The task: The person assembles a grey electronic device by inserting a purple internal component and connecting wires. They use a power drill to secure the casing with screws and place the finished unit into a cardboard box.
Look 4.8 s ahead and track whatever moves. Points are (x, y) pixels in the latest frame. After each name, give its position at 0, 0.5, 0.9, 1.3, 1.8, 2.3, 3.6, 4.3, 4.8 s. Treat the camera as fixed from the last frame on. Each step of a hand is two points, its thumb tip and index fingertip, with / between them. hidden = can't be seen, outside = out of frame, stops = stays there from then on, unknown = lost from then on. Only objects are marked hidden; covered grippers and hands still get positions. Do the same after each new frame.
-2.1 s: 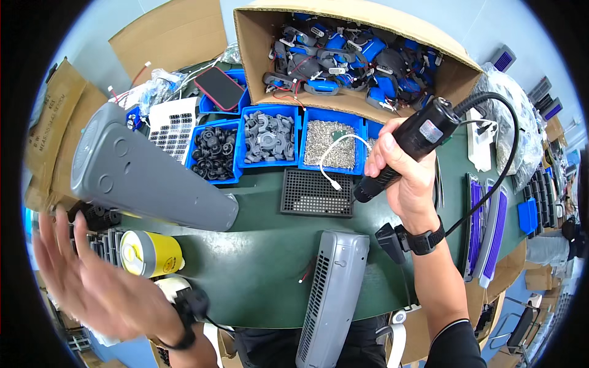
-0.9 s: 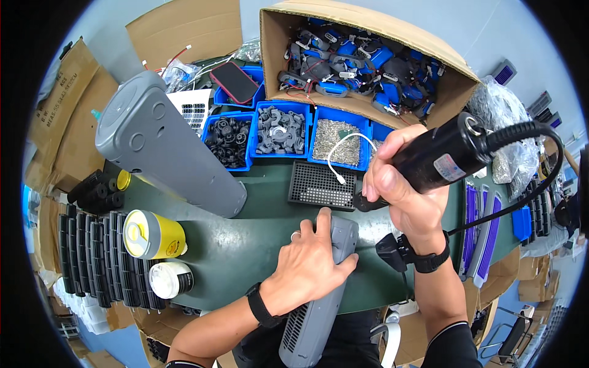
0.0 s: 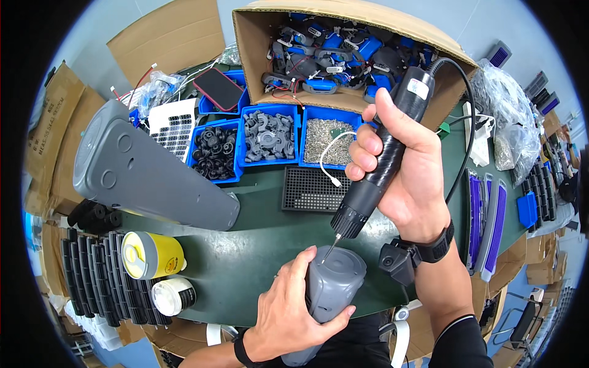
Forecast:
black electric screwdriver: (384, 155) (363, 155) (383, 151) (414, 133) (399, 141) (394, 145) (369, 161) (455, 184) (443, 174)
grey tower fan housing: (324, 299) (327, 299) (333, 296) (325, 294) (321, 293) (320, 293) (316, 298) (286, 313) (301, 321)
left hand: (348, 311)/(308, 246) (351, 312)/(313, 249) (353, 314)/(320, 245) (345, 312)/(311, 248) (345, 312)/(302, 247) (337, 305)/(307, 251) (335, 307)/(295, 251) (304, 325)/(238, 253) (237, 346)/(170, 250)
right hand: (388, 90)/(368, 109) (349, 101)/(336, 125) (401, 92)/(359, 105) (401, 104)/(388, 108) (373, 126)/(374, 128) (352, 150)/(363, 138) (354, 110)/(342, 137) (481, 140)/(448, 150) (413, 204)/(423, 178)

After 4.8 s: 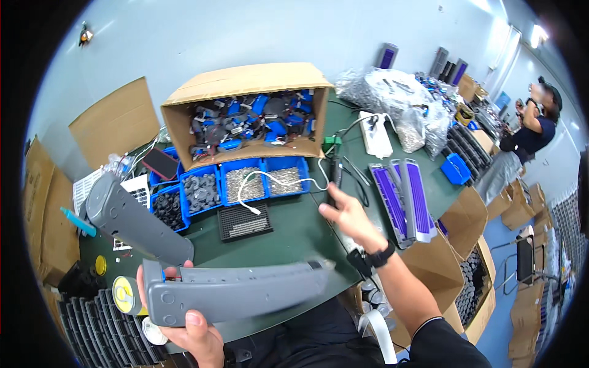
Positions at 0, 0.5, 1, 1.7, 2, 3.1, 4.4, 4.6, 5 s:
grey tower fan housing: (235, 293) (278, 258) (248, 270) stops
grey front panel with purple grille: (416, 199) (414, 194) (385, 236) (314, 223) (317, 213) (331, 239) (313, 251) stops
left hand: (193, 308)/(148, 268) (245, 296)/(211, 268) (261, 313)/(233, 276) (277, 299)/(289, 290) (217, 302)/(212, 289) (213, 308)/(218, 301) (213, 314)/(211, 309) (241, 313)/(245, 305) (256, 305)/(260, 304)
right hand: (321, 208)/(327, 187) (409, 214)/(426, 192) (418, 262)/(394, 236) (283, 302)/(270, 226) (277, 273)/(284, 216) (276, 307)/(286, 242) (273, 315)/(272, 240) stops

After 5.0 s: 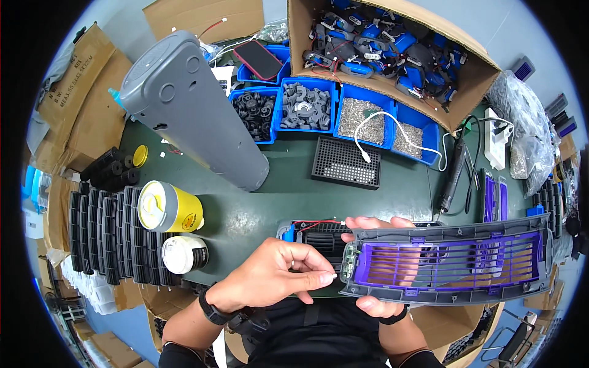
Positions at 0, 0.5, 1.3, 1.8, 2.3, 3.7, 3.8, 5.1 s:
grey front panel with purple grille: (447, 262) (445, 273) (439, 289) (441, 283) (439, 284) (372, 318) (372, 318) (413, 310)
left hand: (328, 278)/(330, 276) (337, 272)/(336, 275) (339, 271)/(333, 277) (335, 267)/(332, 260) (334, 261)/(335, 226) (320, 255)/(319, 249) (320, 254)/(318, 249) (336, 224)/(338, 207)
right hand: (355, 309)/(399, 215) (350, 313)/(396, 219) (333, 315)/(385, 232) (341, 322)/(391, 232) (340, 314)/(397, 230) (311, 285)/(358, 259) (312, 285)/(358, 260) (320, 297)/(380, 239)

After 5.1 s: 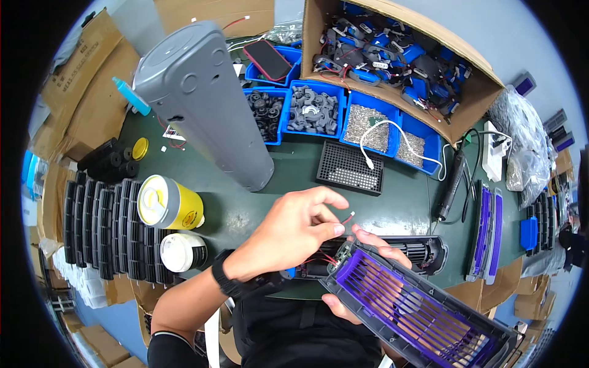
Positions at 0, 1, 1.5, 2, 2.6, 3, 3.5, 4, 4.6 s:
grey tower fan housing: (370, 253) (370, 253) (370, 253) (370, 253) (370, 253) (370, 253) (370, 253) (363, 260) (361, 212)
grey front panel with purple grille: (414, 313) (426, 263) (428, 261) (427, 261) (431, 257) (427, 254) (428, 257) (405, 339) (376, 276)
left hand: (340, 228)/(342, 212) (317, 251)/(321, 247) (322, 255)/(328, 256) (320, 255)/(330, 257) (318, 261)/(334, 258) (323, 253)/(322, 247) (324, 253)/(322, 242) (353, 340)/(376, 327) (345, 275)/(357, 259)
right hand: (322, 300)/(385, 244) (341, 306)/(371, 230) (342, 308)/(368, 230) (341, 309)/(366, 231) (339, 309)/(360, 232) (346, 306)/(368, 226) (343, 308)/(368, 227) (371, 275)/(376, 230) (449, 224)/(458, 207)

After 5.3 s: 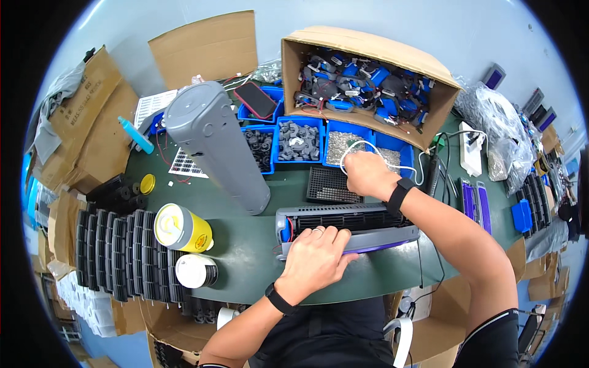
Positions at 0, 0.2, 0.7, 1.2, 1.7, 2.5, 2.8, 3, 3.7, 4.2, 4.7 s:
grey front panel with purple grille: (354, 243) (350, 242) (353, 241) (351, 243) (352, 243) (350, 244) (349, 244) (347, 254) (349, 262) stops
white USB charging cable: (370, 145) (368, 147) (428, 185) (420, 186) (418, 186) (368, 145) stops
left hand: (352, 256)/(343, 238) (349, 256)/(339, 238) (351, 256)/(339, 236) (356, 253)/(343, 235) (356, 253)/(343, 237) (353, 256)/(342, 238) (352, 257)/(341, 239) (349, 268)/(340, 248) (351, 273)/(347, 252) stops
right hand: (353, 178)/(354, 176) (371, 185)/(373, 188) (415, 232)/(413, 225) (415, 230)/(415, 226) (417, 230)/(415, 224) (407, 197)/(416, 180) (408, 236)/(411, 228) (405, 247)/(409, 240) (409, 254)/(407, 243) stops

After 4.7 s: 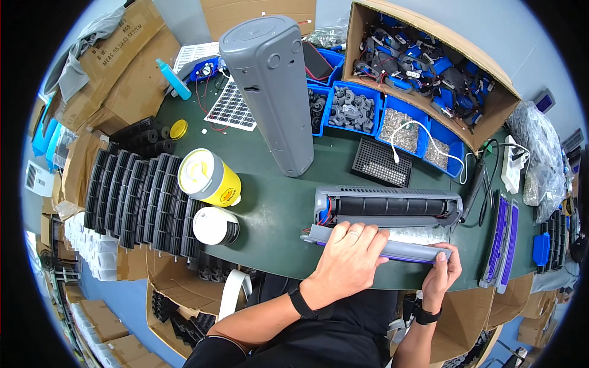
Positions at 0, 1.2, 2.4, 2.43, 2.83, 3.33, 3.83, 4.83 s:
grey tower fan housing: (388, 207) (388, 207) (445, 244) (440, 242) (441, 244) (372, 250) (383, 259) (362, 233)
grey front panel with purple grille: (380, 247) (427, 248) (577, 155) (576, 155) (570, 162) (451, 145) (464, 179) (410, 230)
left hand: (382, 260)/(385, 234) (403, 264)/(398, 228) (351, 193)/(368, 178) (353, 199)/(374, 191) (381, 189)/(403, 138) (360, 206)/(352, 113) (387, 261)/(367, 109) (350, 331)/(328, 89)
right hand: (441, 253)/(437, 245) (378, 273)/(400, 233) unknown

